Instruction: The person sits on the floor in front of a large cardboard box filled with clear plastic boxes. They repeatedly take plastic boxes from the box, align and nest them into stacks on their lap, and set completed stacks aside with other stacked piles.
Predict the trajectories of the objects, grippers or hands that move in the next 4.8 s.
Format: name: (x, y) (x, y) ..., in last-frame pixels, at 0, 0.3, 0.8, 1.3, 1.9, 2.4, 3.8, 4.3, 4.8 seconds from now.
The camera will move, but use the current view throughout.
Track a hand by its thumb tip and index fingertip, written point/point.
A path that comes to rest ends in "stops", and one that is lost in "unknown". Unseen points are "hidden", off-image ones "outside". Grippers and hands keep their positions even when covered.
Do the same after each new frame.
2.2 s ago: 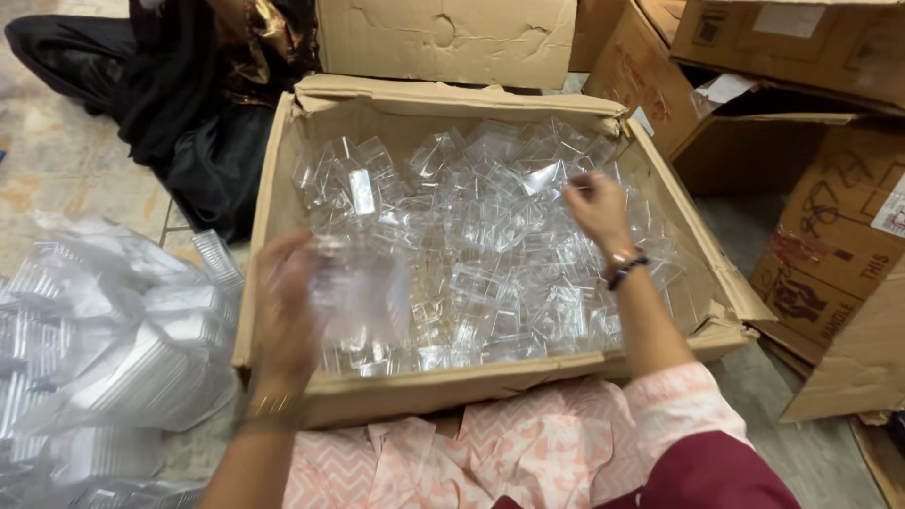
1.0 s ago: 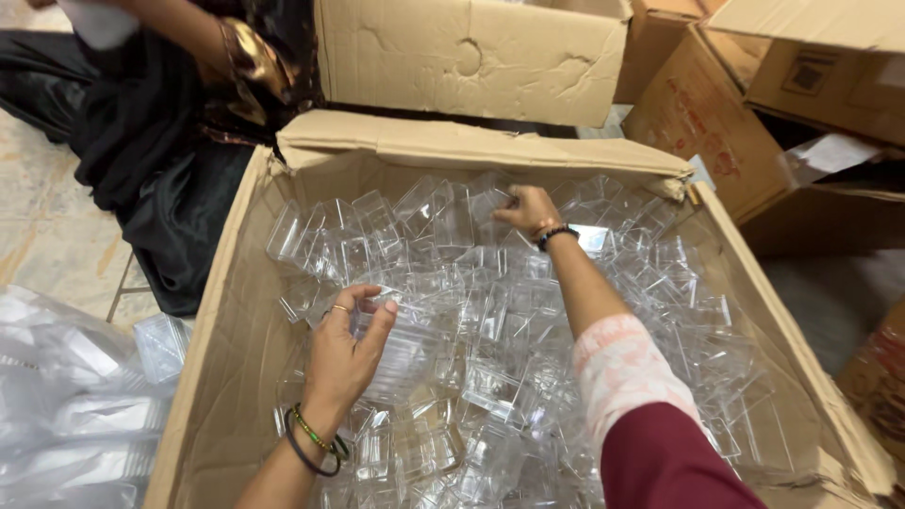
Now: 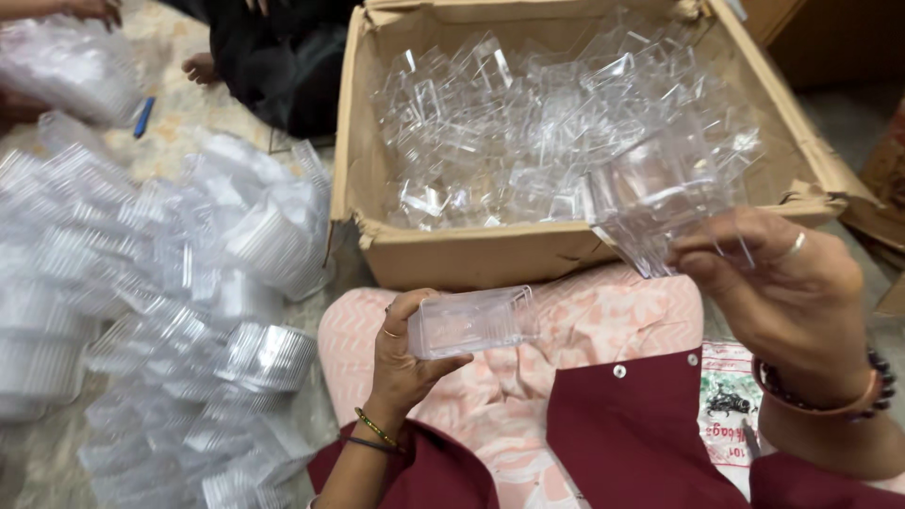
stack of clear plastic boxes: (471, 321) (479, 348) (509, 371) (440, 367) (454, 365) (467, 354) (490, 361) (558, 356) (512, 372)
clear plastic box: (662, 195) (513, 331) hidden hidden hidden hidden hidden hidden hidden
left hand: (471, 356)/(433, 297) (491, 380)/(454, 314) (480, 345)/(454, 288) (434, 345)/(496, 359) (419, 361)/(472, 358) (419, 369)/(450, 344) (452, 384)/(469, 347) (494, 418)/(459, 331) (504, 409)/(442, 359)
right hand: (669, 267)/(668, 251) (547, 374)/(546, 363) (544, 332)/(526, 309) (558, 294)/(536, 287) (507, 325)/(492, 307) (548, 334)/(522, 308) (534, 402)/(551, 312) (542, 374)/(526, 317) (596, 345)/(536, 330)

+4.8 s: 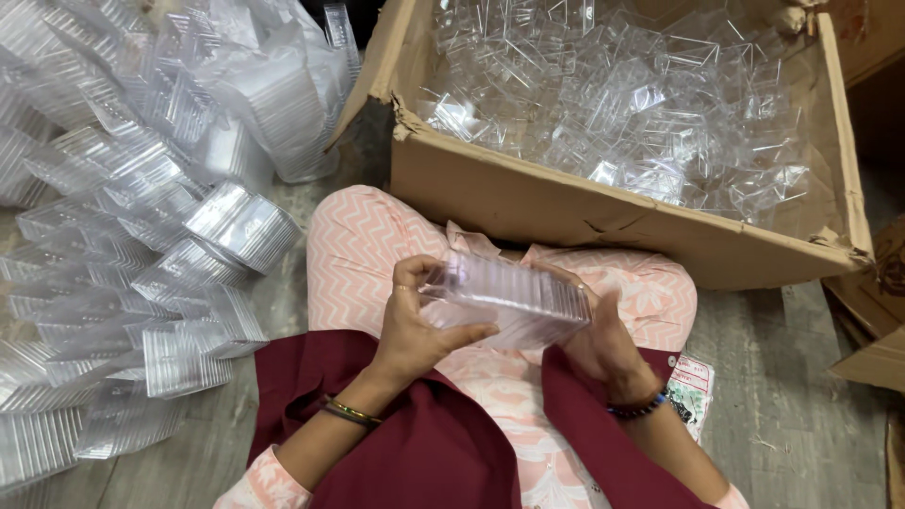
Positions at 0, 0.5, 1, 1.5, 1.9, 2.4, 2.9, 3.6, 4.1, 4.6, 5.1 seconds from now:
stack of clear plastic boxes: (506, 300) (531, 282) (448, 252) (300, 285) (281, 294) hidden hidden hidden hidden hidden hidden
left hand: (487, 331)/(440, 267) (499, 335)/(472, 230) (386, 246)/(387, 237) (270, 288)/(295, 277) (261, 308)/(277, 291) (248, 309)/(264, 301) (353, 154)/(351, 149) (583, 127)/(573, 138) (600, 122)/(593, 109) (574, 123)/(543, 91) (583, 156)/(571, 139)
right hand: (600, 295)/(538, 270) (558, 316)/(515, 271) (469, 288)/(468, 247) (425, 302)/(423, 245) (450, 297)/(449, 246) (453, 317)/(451, 279) (750, 163)/(770, 160) (667, 175)/(674, 177) (710, 4)/(750, 17) (641, 131)/(646, 114) (559, 208)/(573, 164)

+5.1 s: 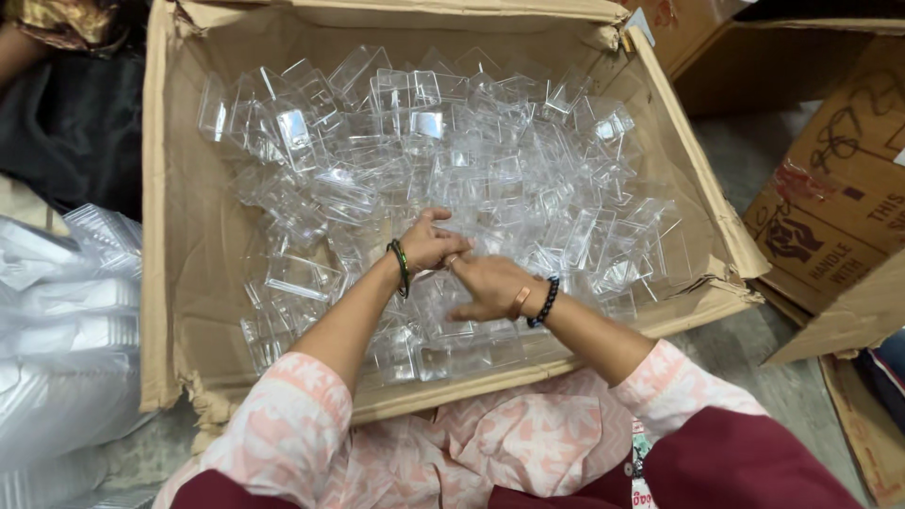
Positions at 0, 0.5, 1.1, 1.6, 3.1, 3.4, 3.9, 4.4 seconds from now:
stack of clear plastic boxes: hidden (446, 188) (446, 459) outside outside outside outside (325, 487)
clear plastic box: hidden (572, 235) (548, 428) outside (460, 483) (408, 486) outside hidden
left hand: (464, 237)/(446, 215) (427, 170)/(422, 179) outside/(467, 505) outside (291, 483)/(353, 469) (283, 496)/(350, 459) outside/(311, 469) (287, 508)/(316, 453)
right hand: (459, 315)/(456, 254) (567, 259)/(575, 234) (560, 428)/(533, 375) outside (485, 481)/(469, 426) (451, 501)/(468, 424) outside (441, 455)/(426, 399)

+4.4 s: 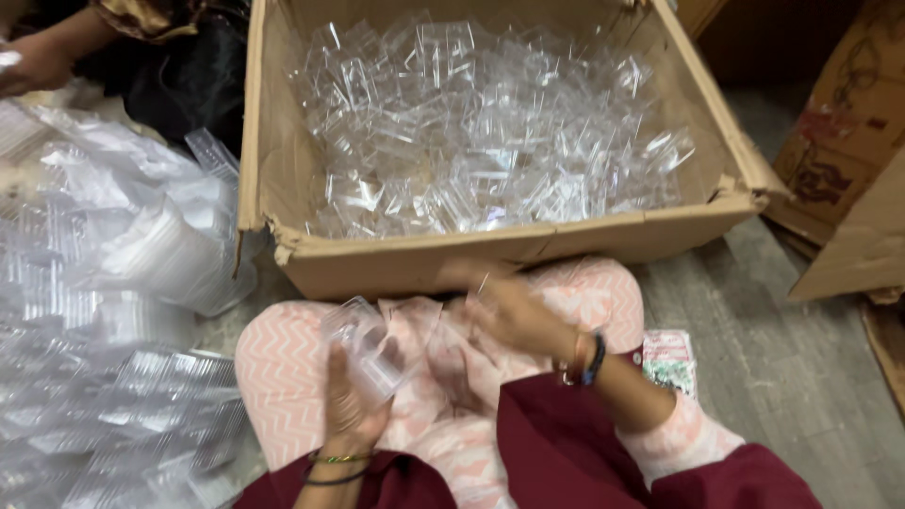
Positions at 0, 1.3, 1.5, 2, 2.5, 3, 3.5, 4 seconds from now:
stack of clear plastic boxes: (368, 348) (429, 337) (413, 349) (401, 352) (412, 350) (415, 353) (388, 322) (411, 334)
clear plastic box: hidden hidden hidden hidden hidden (361, 211) (422, 269) hidden
left hand: (338, 350)/(361, 328) (395, 327)/(439, 318) (388, 350)/(411, 314) (361, 350)/(387, 331) (376, 332)/(405, 324) (379, 328)/(408, 313) (339, 318)/(370, 301) (348, 323)/(412, 300)
right hand: (464, 307)/(453, 266) (460, 385)/(440, 376) (452, 392)/(434, 386) (462, 223)/(467, 196) (407, 152)/(411, 153) (374, 200)/(369, 195) (424, 253)/(416, 230) (468, 309)/(447, 289)

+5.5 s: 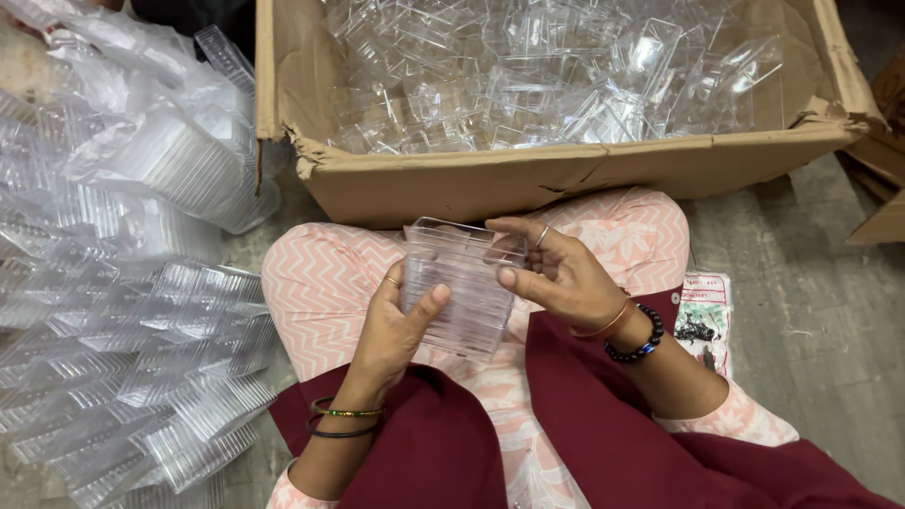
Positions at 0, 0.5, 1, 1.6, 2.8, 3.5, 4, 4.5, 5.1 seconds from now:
stack of clear plastic boxes: (461, 288) (452, 288) (443, 293) (449, 270) (455, 297) (428, 252) (450, 300) (405, 307) (408, 298)
left hand: (443, 288)/(434, 257) (438, 282)/(420, 262) (425, 278)/(426, 271) (386, 270)/(428, 265) (429, 302)/(486, 319) (422, 276)/(386, 249) (448, 289)/(416, 235) (359, 279)/(364, 246) (363, 259)/(395, 246)
right hand: (504, 277)/(492, 227) (479, 292)/(478, 239) (485, 271)/(474, 245) (494, 246)/(475, 231) (497, 256)/(485, 227) (508, 272)/(489, 221) (493, 293)/(478, 241) (514, 67)/(526, 50) (448, 124)/(436, 73)

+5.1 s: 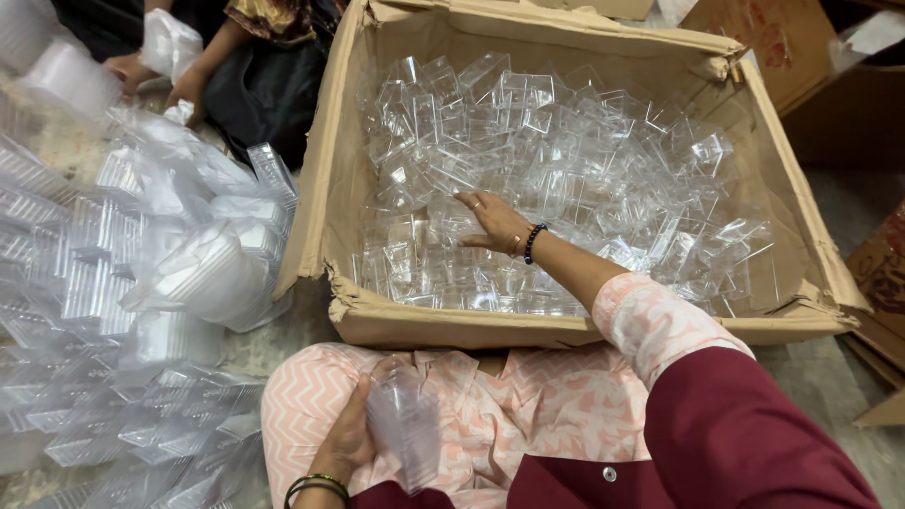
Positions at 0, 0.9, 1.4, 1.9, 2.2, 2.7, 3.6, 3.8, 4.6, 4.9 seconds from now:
stack of clear plastic boxes: (404, 424) (477, 440) (466, 455) (449, 482) (443, 454) (432, 482) (338, 420) (338, 424) (415, 400) (457, 429)
clear plastic box: hidden (495, 388) (526, 390) (494, 488) hidden hidden hidden hidden hidden hidden
clear plastic box: hidden hidden hidden hidden hidden hidden hidden hidden (447, 352) (488, 394)
left hand: (365, 378)/(397, 363) (469, 434)/(452, 367) (454, 470)/(428, 392) (452, 497)/(419, 411) (411, 487)/(388, 397) (374, 416)/(434, 394) (308, 368)/(353, 356) (309, 362)/(356, 355) (379, 386)/(382, 346) (438, 440)/(420, 370)
right hand: (465, 244)/(459, 199) (500, 432)/(475, 342) (527, 438)/(534, 340) outside/(473, 438) outside/(519, 383) (489, 461)/(454, 408) (442, 203)/(445, 185) (396, 230)/(393, 206) (465, 381)/(458, 354) (503, 431)/(497, 406)

